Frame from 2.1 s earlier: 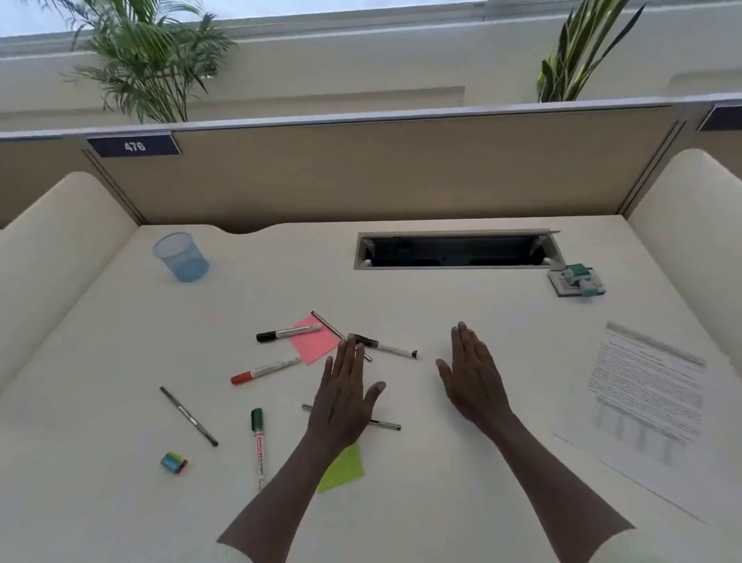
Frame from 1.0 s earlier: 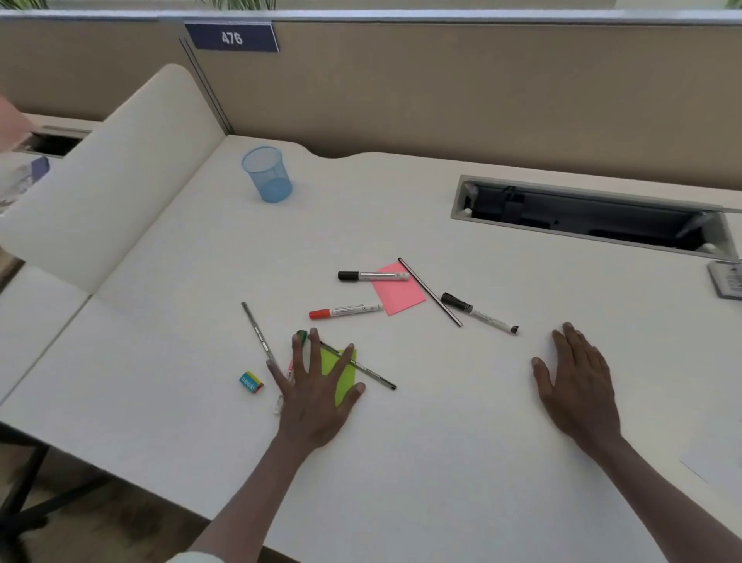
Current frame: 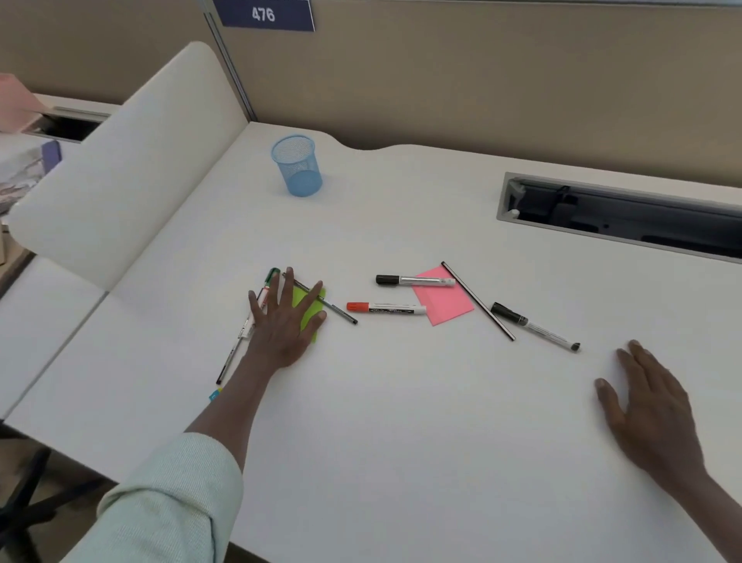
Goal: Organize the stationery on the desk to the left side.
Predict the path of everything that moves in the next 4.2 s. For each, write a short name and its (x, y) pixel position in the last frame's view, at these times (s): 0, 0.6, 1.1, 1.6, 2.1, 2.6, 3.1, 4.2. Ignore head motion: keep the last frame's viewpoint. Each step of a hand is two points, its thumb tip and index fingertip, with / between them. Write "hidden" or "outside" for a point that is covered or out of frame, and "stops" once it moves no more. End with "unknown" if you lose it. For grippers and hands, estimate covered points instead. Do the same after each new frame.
green sticky note: (305, 309) (248, 306) stops
pink sticky note: (442, 295) (442, 295) (432, 289) (366, 279) (318, 264) (290, 265) stops
green-capped marker: (259, 302) (217, 300) stops
red-capped marker: (386, 309) (386, 309) (386, 309) (317, 300) (276, 279) (260, 274) stops
black-capped white marker: (415, 281) (415, 281) (407, 281) (344, 269) (298, 256) (268, 252) (275, 247) (275, 247)
black-capped marker with black end: (536, 327) (536, 327) (504, 324) (427, 303) (373, 280) (340, 277) stops
thin striped pen: (233, 352) (225, 332) stops
thin striped pen: (321, 301) (321, 298) (321, 298) (280, 292) (256, 284) (252, 279) (258, 286) (258, 286)
thin striped pen: (478, 301) (478, 301) (452, 276) (388, 260) (339, 242) (313, 242) (310, 256) (310, 256)
left hand: (318, 312)/(316, 283) (499, 314)/(482, 285) (487, 320)/(493, 300) (409, 297)/(419, 281) (357, 276)/(367, 261) (320, 281)/(326, 257) (265, 373)/(216, 363) (324, 331)/(297, 307)

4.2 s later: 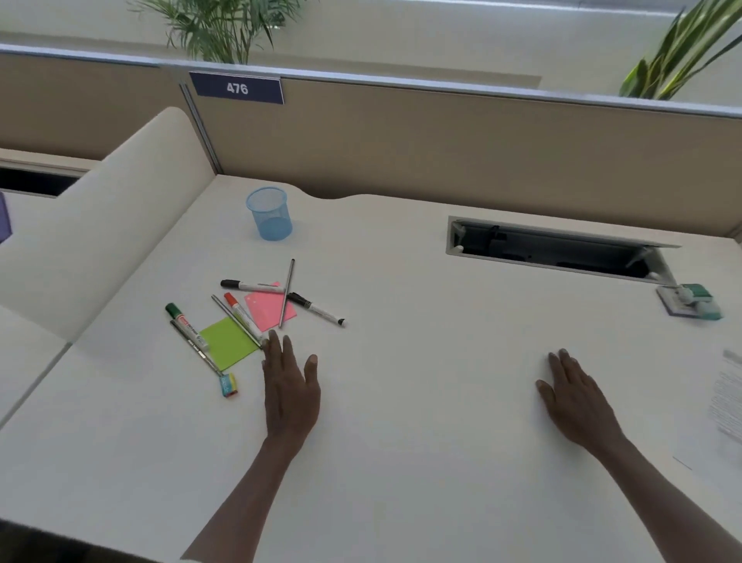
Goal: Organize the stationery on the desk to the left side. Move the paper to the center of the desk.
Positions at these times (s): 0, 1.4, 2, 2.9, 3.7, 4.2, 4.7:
printed sheet of paper: (716, 418) (735, 410) (580, 365) (519, 355) (513, 354) (503, 337) (503, 337)
left hand: (310, 359)/(283, 340) (624, 409)/(618, 376) (518, 376)/(514, 342) (470, 363)/(468, 338) (471, 360)/(468, 333) (558, 337)/(550, 303) (658, 313)/(648, 284)
right hand: (544, 384)/(557, 359) (703, 437)/(720, 423) (566, 391)/(578, 370) (513, 378)/(524, 360) (528, 363)/(545, 343) (653, 350)/(664, 340) (702, 314)/(733, 312)

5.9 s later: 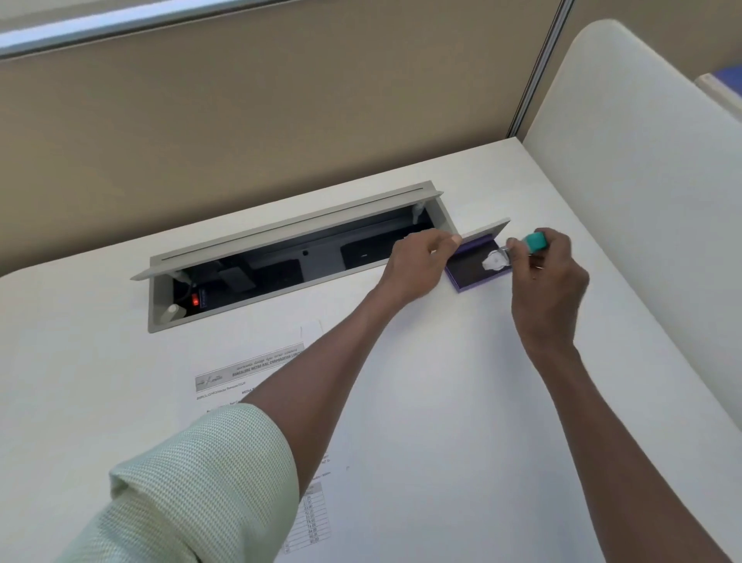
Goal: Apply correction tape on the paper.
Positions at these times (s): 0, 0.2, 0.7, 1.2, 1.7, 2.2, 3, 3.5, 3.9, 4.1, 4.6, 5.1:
teal and silver stamp: (514, 251) (485, 250) (475, 250) (495, 266) (525, 328) (452, 415) (364, 541) (346, 538) (342, 529) (343, 527) (344, 535) (348, 529)
left hand: (456, 236)/(456, 243) (455, 229)/(454, 237) (456, 231)/(456, 237) (460, 244)/(460, 247) (452, 297)/(431, 258) (268, 449)/(274, 414) (289, 560)/(269, 486) stops
right hand: (519, 238)/(537, 233) (484, 242)/(505, 234) (475, 244)/(491, 236) (495, 261)/(519, 249) (523, 325)/(549, 307) (455, 423)/(477, 391) outside/(365, 534) outside/(355, 519) (332, 551)/(344, 511) (333, 551)/(346, 515) (332, 559)/(346, 522) (330, 560)/(345, 516)

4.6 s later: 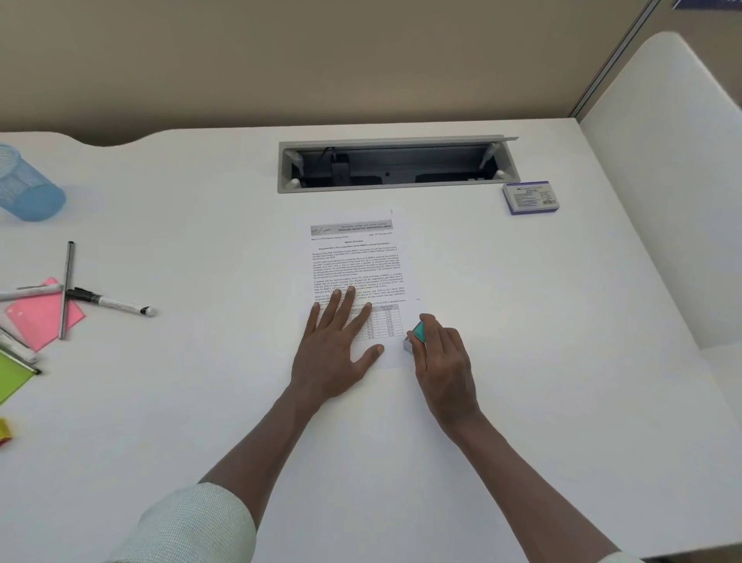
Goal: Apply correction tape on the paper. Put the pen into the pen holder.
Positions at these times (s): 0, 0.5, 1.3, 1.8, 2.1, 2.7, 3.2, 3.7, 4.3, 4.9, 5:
teal and silver stamp: (415, 337) (417, 334) (541, 218) (541, 193) (539, 193) (539, 193) (536, 191) (536, 191) (536, 191) hidden hidden
left hand: (377, 343)/(365, 301) (377, 343)/(365, 301) (377, 343)/(367, 302) (374, 339)/(367, 303) (375, 340)/(367, 302) (375, 340)/(367, 303) (379, 346)/(358, 296) (299, 360)/(276, 331) (65, 386)/(65, 367) outside outside
right hand: (415, 335)/(427, 316) (415, 334)/(427, 312) (547, 225)/(561, 225) (539, 197)/(550, 201) (528, 200)/(542, 203) (533, 196)/(555, 210) (555, 256)/(565, 264) (458, 309)/(453, 306) (209, 350)/(196, 349) (42, 312)/(55, 323) (39, 310)/(58, 317)

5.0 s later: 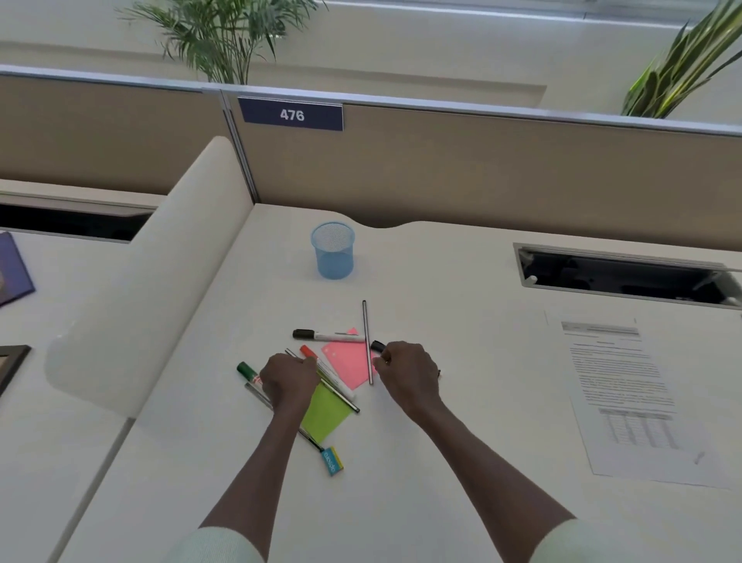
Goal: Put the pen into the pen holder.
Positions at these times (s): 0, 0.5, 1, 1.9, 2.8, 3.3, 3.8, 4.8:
black-capped white marker: (328, 337) (328, 337) (328, 337) (328, 337) (328, 337) (330, 338) (325, 330) (326, 229)
black-capped marker with black end: (385, 351) (385, 351) (385, 351) (385, 351) (385, 351) (391, 354) (388, 333) (355, 216)
thin striped pen: (325, 382) (323, 380) (300, 365) (328, 233) (344, 244) stops
thin striped pen: (368, 342) (365, 339) (383, 324) (352, 239) stops
left hand: (312, 357)/(315, 373) (314, 368)/(306, 379) (300, 336)/(294, 357) (328, 235)/(325, 228) (270, 351)/(271, 342) (290, 345)/(306, 325) (288, 335)/(298, 325) (326, 229)/(322, 220)
right hand: (382, 358)/(386, 366) (372, 367)/(375, 368) (395, 344)/(397, 353) (370, 231)/(372, 236) (386, 335)/(383, 328) (406, 357)/(401, 357) (397, 340)/(392, 316) (362, 203)/(362, 193)

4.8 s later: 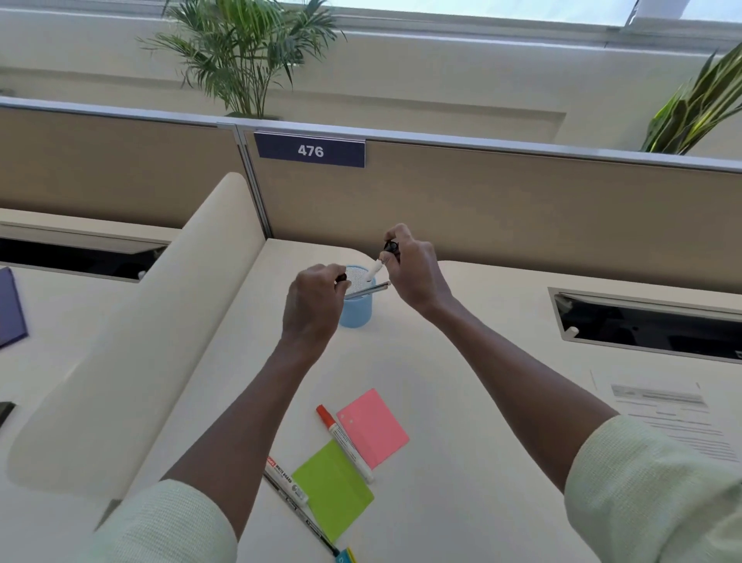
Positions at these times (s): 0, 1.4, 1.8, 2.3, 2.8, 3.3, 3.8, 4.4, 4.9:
green-capped marker: (282, 476) (273, 474) (279, 473) (300, 344) (329, 265) (356, 292) stops
red-capped marker: (345, 443) (332, 426) (341, 426) (368, 348) (378, 252) (367, 290) stops
black-capped white marker: (345, 280) (355, 298) stops
black-capped marker with black end: (378, 265) (364, 295) stops
thin striped pen: (297, 510) (297, 510) (297, 510) (297, 510) (297, 510) (297, 510) (297, 510) (297, 510) (284, 532)
blue and yellow eraser: (345, 556) (345, 556) (345, 556) (345, 556) (345, 556) (345, 556) (345, 556) outside (363, 533)
left hand: (346, 281)/(342, 271) (272, 445)/(243, 453) (282, 446)/(270, 467) (305, 335)/(293, 341) (333, 265)/(327, 270) (340, 290)/(339, 278) (292, 374)/(295, 368) (278, 476)/(249, 463) (282, 495)/(281, 510)
right hand: (388, 253)/(388, 241) (337, 439)/(331, 414) (348, 436)/(346, 412) (365, 341)/(362, 298) (390, 241)/(387, 230) (382, 269)/(379, 260) (392, 323)/(387, 315) outside/(331, 537) (362, 544)/(351, 518)

